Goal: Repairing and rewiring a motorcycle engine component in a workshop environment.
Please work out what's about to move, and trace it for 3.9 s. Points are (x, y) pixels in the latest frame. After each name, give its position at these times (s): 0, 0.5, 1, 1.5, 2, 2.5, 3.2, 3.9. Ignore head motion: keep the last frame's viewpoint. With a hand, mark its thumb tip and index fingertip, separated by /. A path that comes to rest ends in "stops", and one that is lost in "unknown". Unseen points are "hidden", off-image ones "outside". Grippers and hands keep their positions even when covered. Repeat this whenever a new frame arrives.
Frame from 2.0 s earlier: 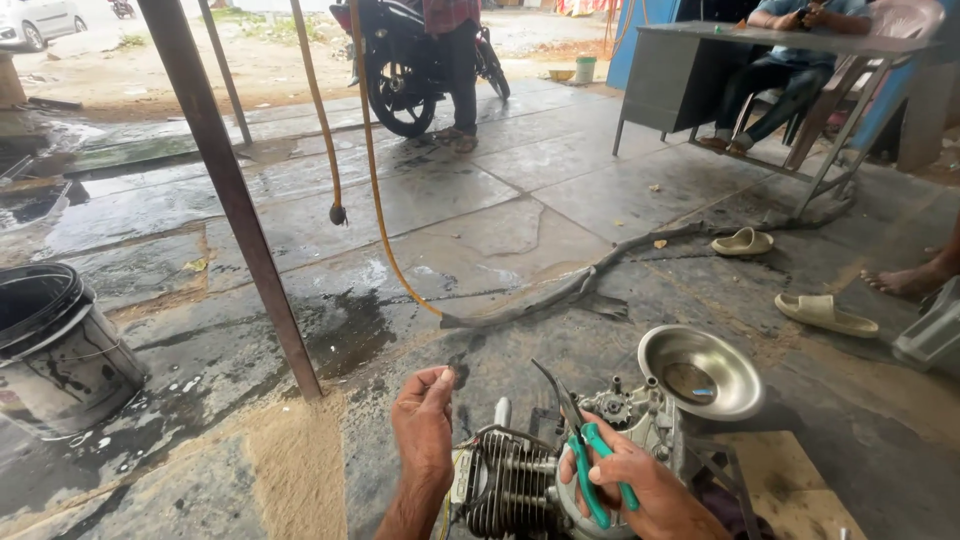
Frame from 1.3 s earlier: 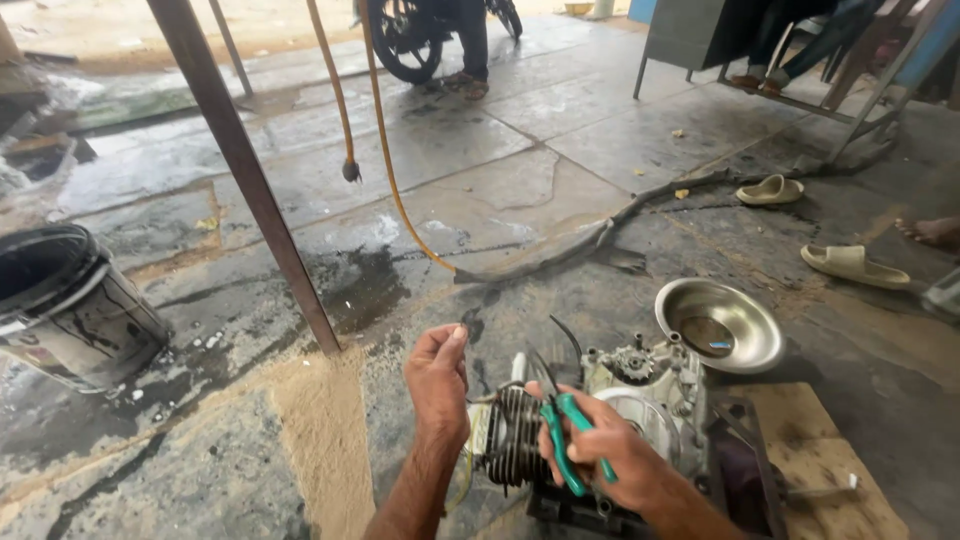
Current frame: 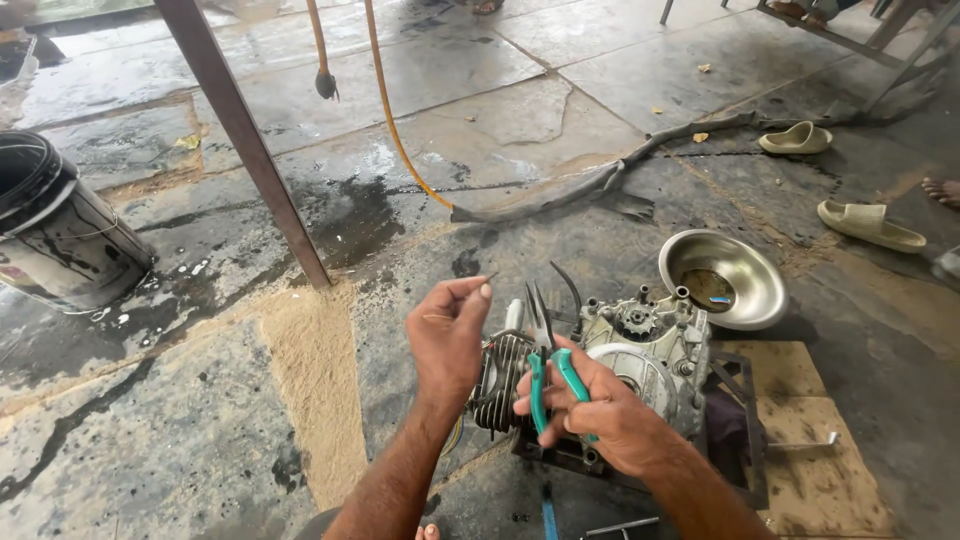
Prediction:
teal-handled needle-nose pliers: (549, 360) (550, 342) (561, 326) (588, 331) (607, 336) (609, 324) (594, 324) (759, 309)
thin black engine wire with yellow leads: (477, 297) (502, 325) (512, 322) (563, 353) (575, 350) (595, 378) (584, 365) (566, 343)
left hand: (483, 289)/(485, 283) (523, 304)/(519, 293) (533, 307)/(532, 297) (597, 346)/(575, 356) (607, 370)/(557, 384) (622, 394)/(590, 388) (627, 351)/(601, 376) (559, 317)/(565, 313)
right hand: (574, 422)/(542, 336) (566, 398)/(547, 308) (564, 352)/(557, 289) (576, 340)/(586, 328) (578, 327)/(595, 331) (595, 336)/(602, 332) (582, 330)/(601, 326) (761, 276)/(745, 295)

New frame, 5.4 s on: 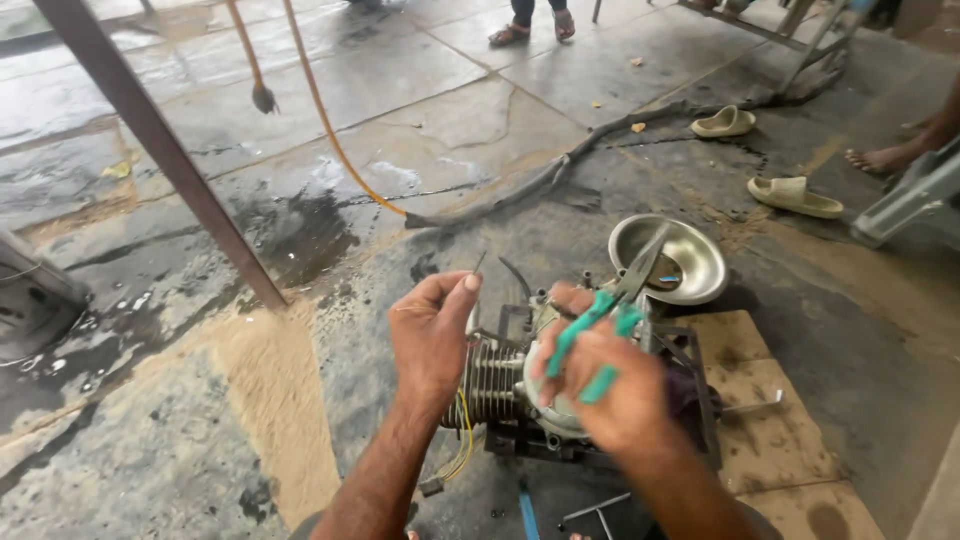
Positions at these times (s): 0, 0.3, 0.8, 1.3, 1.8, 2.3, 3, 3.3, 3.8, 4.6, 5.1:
teal-handled needle-nose pliers: (612, 306) (575, 339) (545, 332) (537, 326) (536, 336) (543, 336) (556, 339) (536, 360) (546, 405) (572, 345) (571, 329)
thin black engine wire with yellow leads: (471, 279) (463, 297) (479, 321) (493, 335) (497, 343) (501, 348) (483, 340) (504, 364) (491, 346) (471, 318) (464, 325)
left hand: (472, 280)/(476, 283) (475, 287)/(474, 278) (495, 302)/(492, 284) (510, 314)/(507, 291) (514, 318)/(507, 305) (514, 322)/(508, 304) (516, 323)/(523, 337) (511, 342)/(508, 344) (526, 394)/(524, 362) (483, 299)/(494, 294) (481, 307)/(492, 297)
right hand: (592, 344)/(557, 297) (554, 408)/(533, 323) (551, 386)/(534, 320) (540, 379)/(534, 312) (547, 398)/(512, 334) (546, 369)/(533, 325) (552, 347)/(559, 315) (528, 407)/(535, 339) (554, 456)/(553, 456) (575, 398)/(547, 333) (596, 367)/(579, 293)

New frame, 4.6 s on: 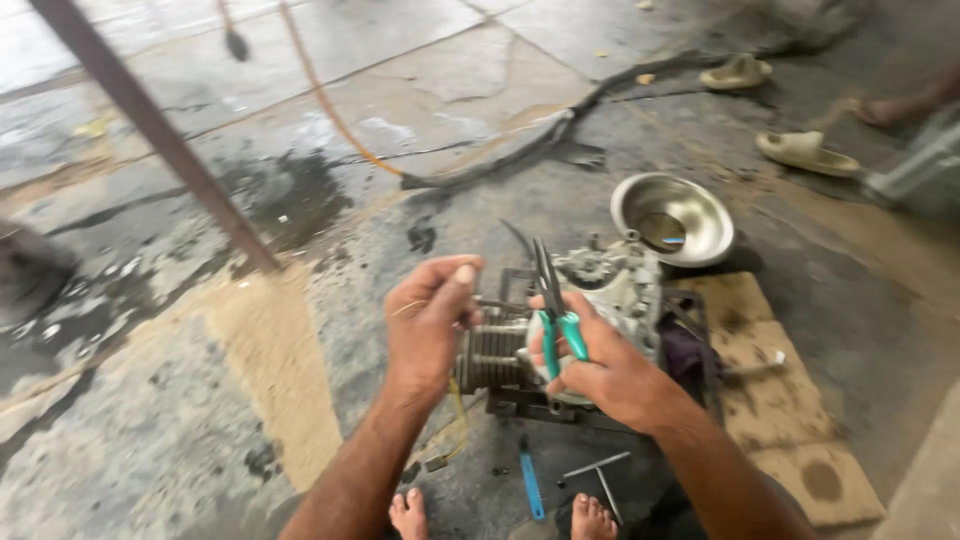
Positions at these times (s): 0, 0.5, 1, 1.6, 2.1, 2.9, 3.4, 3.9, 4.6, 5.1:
teal-handled needle-nose pliers: (557, 318) (556, 302) (541, 313) (552, 313) (541, 328) (543, 333) (541, 331) (543, 331) (550, 309) (604, 303)
thin black engine wire with yellow leads: (453, 291) (447, 298) (468, 304) (498, 319) (499, 321) (498, 321) (500, 316) (499, 318) (504, 318) (474, 309)
left hand: (466, 272)/(477, 266) (463, 280)/(475, 269) (488, 296)/(497, 290) (522, 326)/(519, 308) (512, 308)/(513, 304) (504, 324)/(512, 317) (505, 321)/(510, 318) (503, 324)/(509, 319) (514, 321)/(516, 319) (484, 291)/(492, 288)
right hand: (558, 371)/(532, 306) (580, 340)/(565, 266) (576, 341)/(558, 276) (586, 334)/(572, 290) (560, 386)/(523, 350) (564, 369)/(527, 329) (555, 357)/(536, 334) (552, 359)/(532, 329) (570, 317)/(566, 303) (606, 339)/(588, 308)

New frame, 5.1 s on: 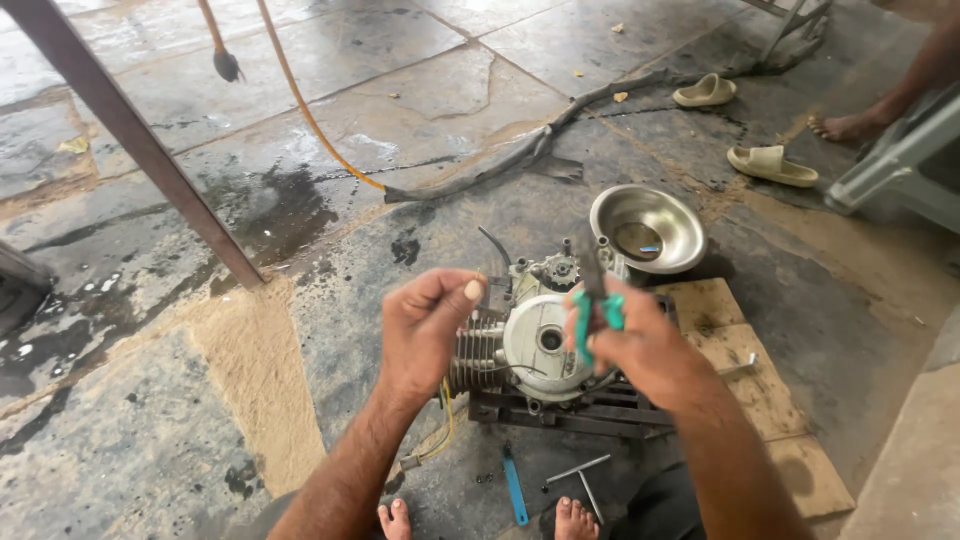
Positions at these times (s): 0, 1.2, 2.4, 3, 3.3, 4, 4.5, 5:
teal-handled needle-nose pliers: (595, 301) (558, 303) (534, 320) (533, 339) (532, 352) (542, 340) (540, 340) (550, 340)
thin black engine wire with yellow leads: (471, 306) (484, 303) (495, 325) (504, 339) (511, 353) (500, 367) (483, 357) (496, 344)
left hand: (480, 288)/(488, 285) (490, 299)/(489, 284) (510, 323)/(510, 313) (501, 329)/(499, 324) (513, 340)/(510, 314) (514, 352)/(523, 346) (517, 347)/(518, 345) (511, 331)/(508, 333)
right hand: (598, 337)/(580, 307) (583, 333)/(570, 268) (560, 339)/(552, 297) (542, 368)/(545, 326) (534, 386)/(533, 354) (564, 331)/(544, 303) (553, 341)/(543, 308) (557, 349)/(544, 306)

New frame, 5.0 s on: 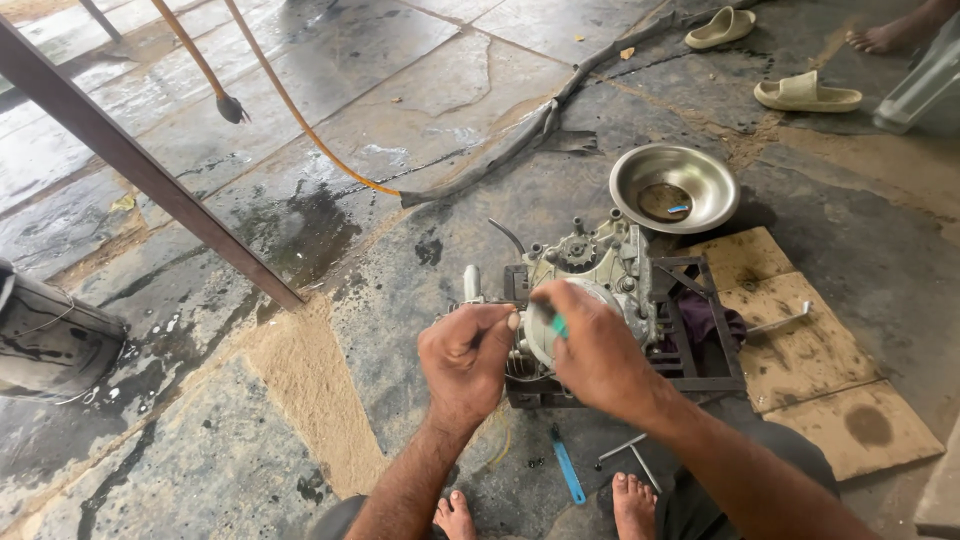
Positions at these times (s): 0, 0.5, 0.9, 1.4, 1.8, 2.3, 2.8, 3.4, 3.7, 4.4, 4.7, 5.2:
teal-handled needle-nose pliers: (554, 318) (603, 278) (580, 292) (516, 358) (576, 303) (611, 279) (576, 295) (557, 303) (560, 306) (564, 322) (554, 320) (546, 317)
thin black engine wire with yellow leads: (495, 330) (488, 315) (451, 316) (434, 314) (503, 312) (518, 293) (516, 284) (511, 308) (513, 311) (519, 314) (514, 306) (513, 318)
left hand: (508, 315)/(506, 317) (489, 300)/(494, 287) (428, 279)/(425, 242) (382, 266)/(374, 236) (499, 303)/(478, 238) (519, 301)/(486, 248) (516, 293)/(514, 276) (526, 308)/(525, 297) (529, 309)/(526, 302) (533, 312)/(536, 312) (528, 308)/(533, 312) (521, 313)/(516, 306)
right hand: (562, 326)/(543, 285) (605, 316)/(579, 261) (587, 327)/(566, 271) (509, 398)/(471, 356) (560, 332)/(526, 278) (592, 307)/(562, 251) (587, 311)/(561, 245) (582, 318)/(551, 258) (579, 320)/(554, 262) (535, 322)/(547, 307) (528, 336)/(527, 345) (529, 331)/(539, 317)

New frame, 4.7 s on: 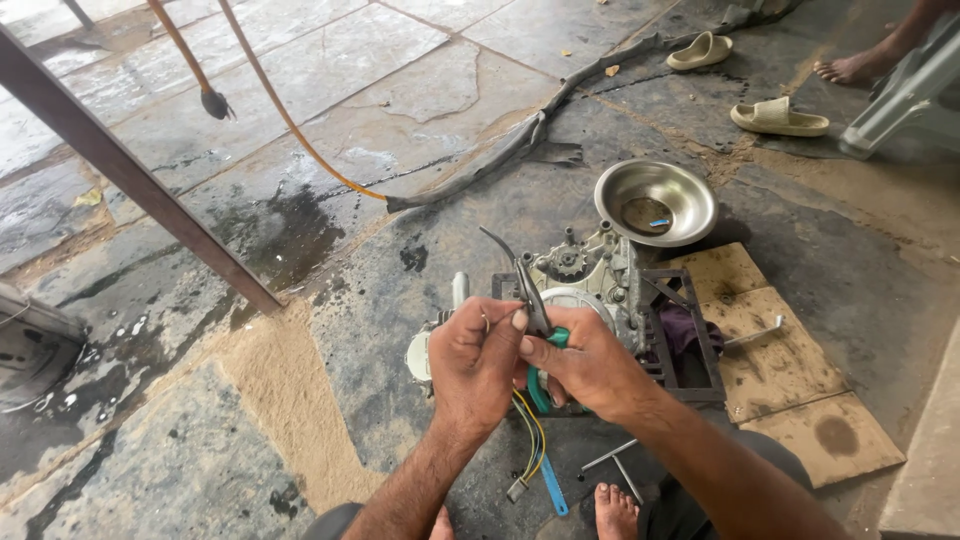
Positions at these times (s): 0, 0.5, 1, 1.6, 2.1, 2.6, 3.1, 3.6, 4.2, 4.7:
teal-handled needle-nose pliers: (543, 330) (535, 327) (528, 319) (530, 335) (533, 360) (542, 316) (572, 281) (600, 256) (600, 297) (608, 342)
thin black engine wire with yellow leads: (504, 315) (502, 327) (503, 333) (513, 352) (511, 380) (523, 333) (552, 300) (574, 284) (575, 302) (574, 342)
left hand: (518, 318)/(523, 321) (510, 322)/(505, 316) (512, 327)/(508, 319) (509, 345)/(508, 339) (499, 365)/(509, 334) (509, 338)/(515, 311) (543, 334)/(543, 321) (555, 327)/(561, 312) (569, 313)/(570, 316) (575, 332)/(579, 319)
right hand: (517, 346)/(515, 354) (518, 340)/(527, 327) (523, 335)/(531, 311) (529, 354)/(532, 322) (520, 395)/(511, 353) (539, 341)/(536, 293) (548, 291)/(554, 278) (575, 266)/(579, 252) (587, 295)/(598, 283) (602, 377)/(569, 347)

